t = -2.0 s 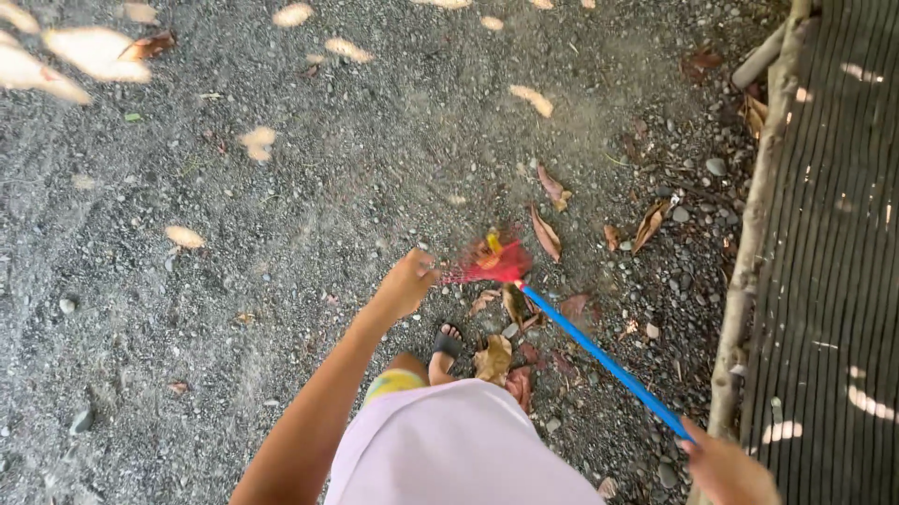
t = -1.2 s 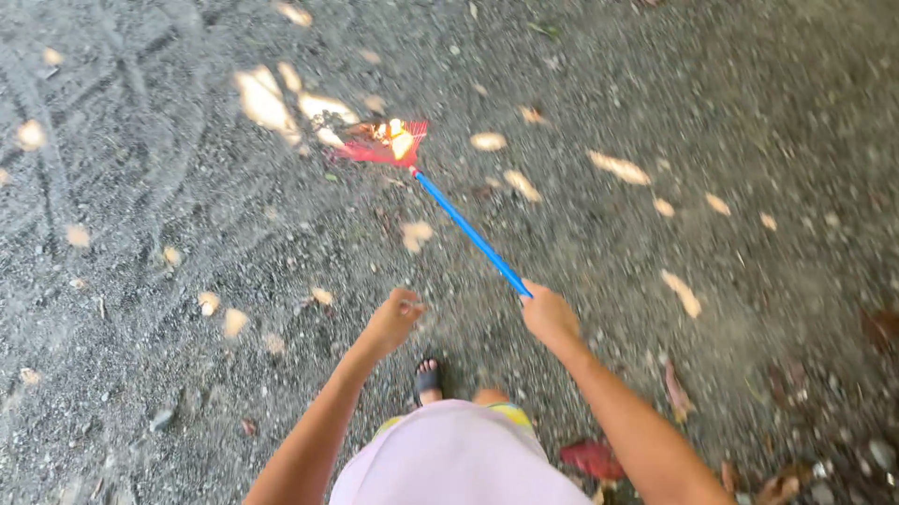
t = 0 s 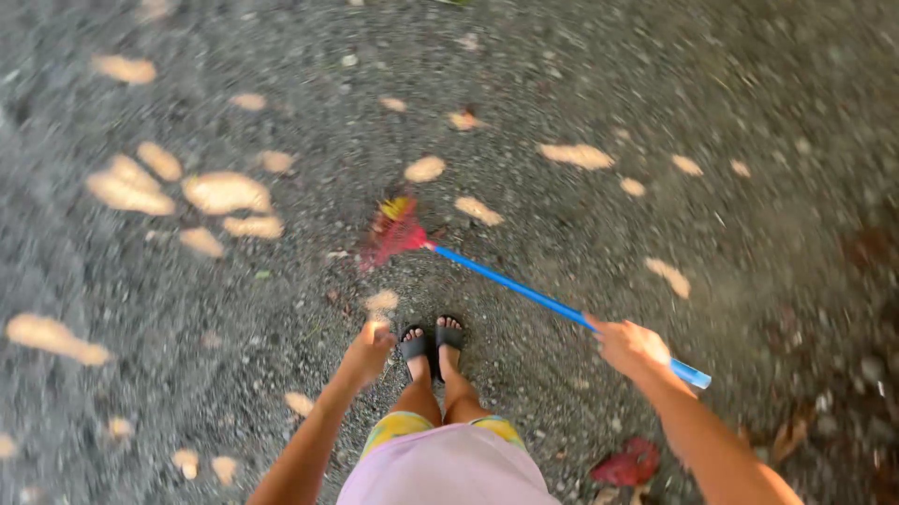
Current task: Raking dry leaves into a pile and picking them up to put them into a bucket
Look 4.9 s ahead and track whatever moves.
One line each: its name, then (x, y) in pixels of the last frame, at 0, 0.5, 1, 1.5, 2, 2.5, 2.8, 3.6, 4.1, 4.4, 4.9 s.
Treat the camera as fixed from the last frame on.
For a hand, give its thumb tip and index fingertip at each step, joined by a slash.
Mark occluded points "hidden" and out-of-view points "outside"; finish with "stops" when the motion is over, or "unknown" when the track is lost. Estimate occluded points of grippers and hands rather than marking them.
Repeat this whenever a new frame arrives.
red rake with blue handle: (506, 282) (674, 484) outside outside outside outside outside outside outside outside outside
pile of dry leaves: (632, 474) (632, 474) (632, 474) (632, 474) (632, 474) (632, 474) (632, 474) (632, 474) outside outside outside
yellow leaf: (395, 209) (597, 337) (720, 429) (793, 482) outside outside outside outside outside outside outside
left hand: (388, 336)/(383, 351) (445, 366)/(441, 356) (481, 425)/(477, 415) outside outside outside outside outside outside outside outside
right hand: (611, 340)/(586, 315) outside outside outside outside outside outside outside outside outside outside

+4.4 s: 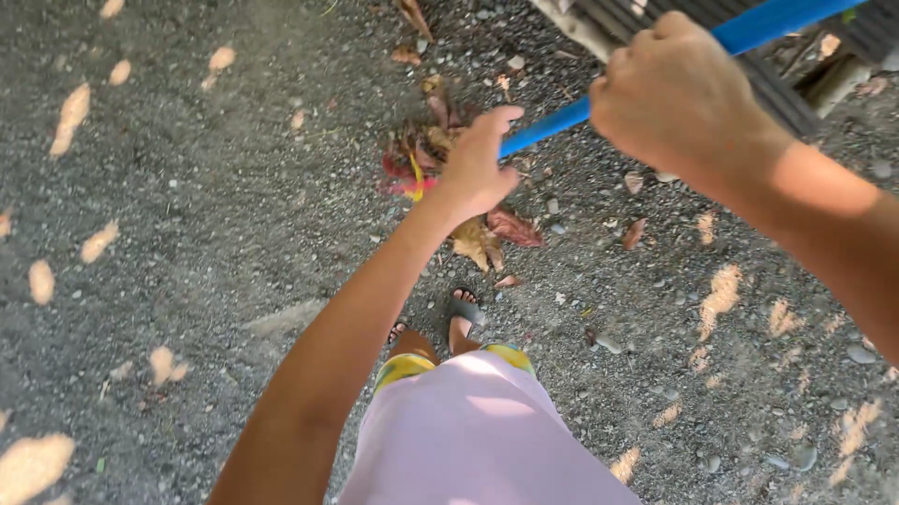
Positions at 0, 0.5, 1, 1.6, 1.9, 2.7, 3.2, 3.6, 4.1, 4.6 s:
red rake with blue handle: (527, 137) (489, 166) (430, 163) outside (522, 79) (599, 104) (633, 88) (573, 21) (590, 86) outside
pile of dry leaves: (452, 175) (446, 156) (446, 156) (401, 71) (405, 77) stops
yellow leaf: (416, 180) (463, 202) (494, 217) (441, 1) (581, 114) (687, 127) (712, 96) (649, 35) (661, 93) outside
left hand: (511, 175)/(521, 113) (511, 131)/(509, 151) (398, 90)/(387, 104) outside outside (580, 23)/(576, 22) (640, 30)/(635, 29) outside (603, 0)/outside outside
right hand: (639, 124)/(654, 117) (492, 244)/(542, 180) (439, 163)/(439, 172) (373, 20)/(377, 12) (514, 126)/(520, 116) (568, 153)/(564, 148) (614, 132)/(610, 126) (547, 85)/(543, 85) (569, 136)/(567, 132) (462, 37)/(457, 32)

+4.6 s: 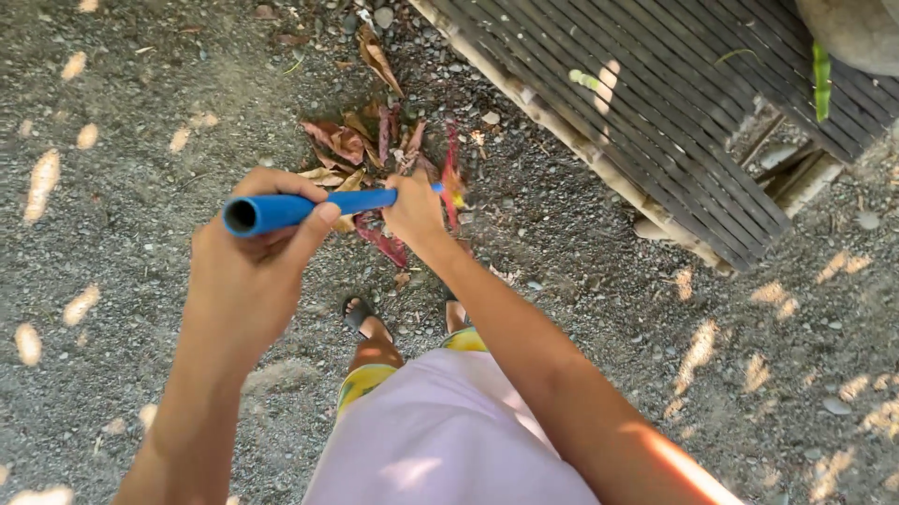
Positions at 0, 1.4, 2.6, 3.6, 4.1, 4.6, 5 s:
red rake with blue handle: (379, 199) (106, 247) outside outside (281, 63) (138, 3) outside
pile of dry leaves: (365, 161) (275, 161) (227, 60) outside outside outside outside
yellow leaf: (457, 198) (153, 223) (74, 17) outside (356, 73) outside outside
left hand: (332, 208)/(325, 202) outside outside outside outside outside outside
right hand: (389, 206)/(384, 199) (217, 243)/(208, 240) (117, 43)/(115, 35) (155, 25)/(141, 12) (332, 119)/(335, 104) (216, 69)/(215, 61) (269, 47)/(259, 43)

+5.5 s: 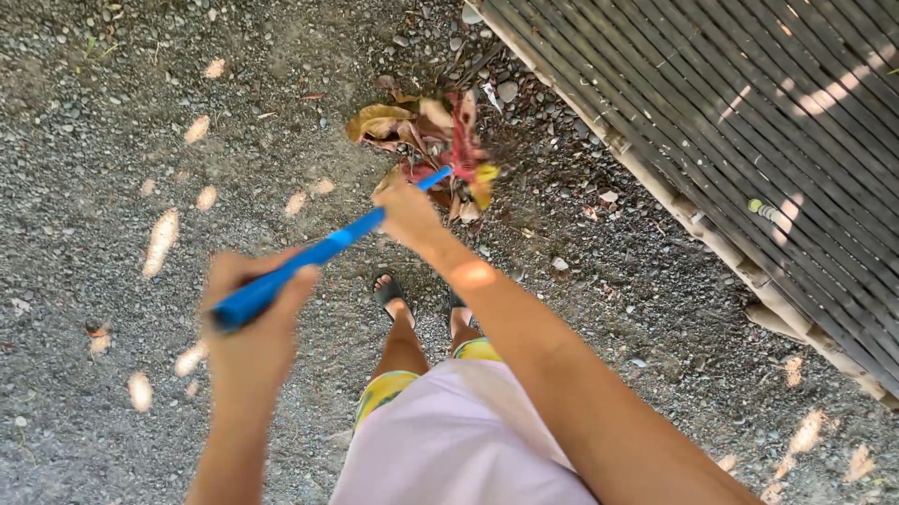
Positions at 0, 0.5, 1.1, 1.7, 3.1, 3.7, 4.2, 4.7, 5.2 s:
red rake with blue handle: (374, 219) (499, 260) (450, 244) (189, 148) outside outside (208, 29) (319, 72) (260, 177)
pile of dry leaves: (419, 144) (410, 147) (410, 147) (313, 103) (310, 52) (310, 52) (250, 33) (182, 8) (169, 95)
yellow leaf: (482, 184) (600, 265) (524, 278) (279, 137) outside outside outside outside (309, 99)
left hand: (315, 266)/(288, 273) (444, 284)/(436, 266) (403, 251)/(393, 240) outside outside outside (103, 10)/(63, 38) (249, 76)/(224, 104) (156, 250)/(101, 280)
right hand: (392, 222)/(381, 218) (510, 268)/(499, 251) (459, 246)/(459, 239) (262, 164)/(262, 170) (261, 65)/(260, 60) outside (272, 91)/(280, 93) (358, 107)/(359, 112) (308, 191)/(303, 188)

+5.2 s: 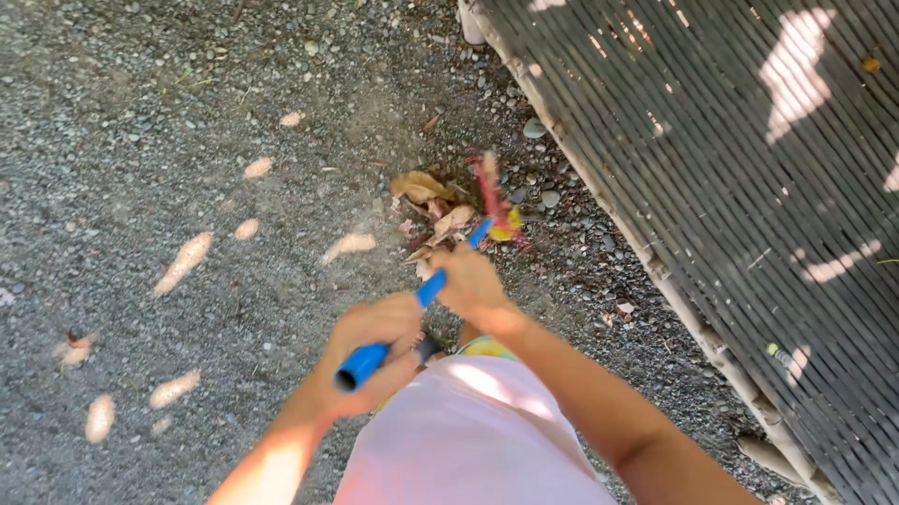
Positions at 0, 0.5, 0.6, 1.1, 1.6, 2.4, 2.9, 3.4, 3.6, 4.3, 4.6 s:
red rake with blue handle: (444, 275) (477, 304) (487, 307) (695, 286) (831, 295) outside (796, 244) (646, 242) (638, 230) (590, 241) (656, 199)
gray bucket of dry leaves: hidden hidden hidden outside outside outside outside outside outside (799, 191) (802, 190)
pile of dry leaves: (435, 213) (485, 244) (511, 253) (445, 215) stops
yellow leaf: (507, 224) (544, 270) (555, 284) (660, 352) (711, 366) hidden hidden hidden hidden hidden hidden
left hand: (425, 348)/(383, 367) (490, 374)/(462, 391) (504, 379)/(474, 397) (674, 313)/(664, 275) (848, 308)/(817, 282) outside (814, 251)/(785, 229) (659, 246)/(639, 242) (645, 240)/(634, 234) (600, 254)/(590, 241) (664, 215)/(653, 206)
right hand: (437, 279)/(432, 275) (463, 302)/(459, 300) (460, 296)/(464, 302) (694, 263)/(699, 260) outside outside outside (787, 202)/(809, 193) (706, 181)/(716, 179) (616, 168)/(625, 159) (643, 171)/(641, 150)

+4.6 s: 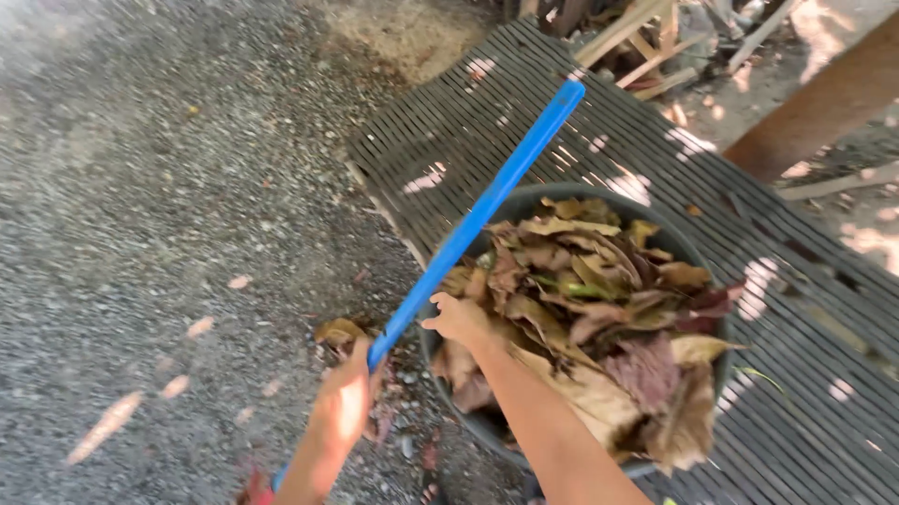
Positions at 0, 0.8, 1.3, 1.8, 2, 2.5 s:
red rake with blue handle: (377, 353) (478, 322) (635, 333) outside outside outside
gray bucket of dry leaves: (576, 330) (589, 289) stops
yellow leaf: hidden outside outside (572, 343) (568, 291) (532, 286)
left hand: (386, 368)/(376, 359) (480, 346)/(473, 331) (889, 266)/(867, 295) (560, 311)/(521, 281) (604, 324)/(549, 274) (515, 299)/(499, 278)
right hand: (425, 322)/(433, 302) (490, 394)/(477, 372) (528, 326)/(525, 344) outside outside outside

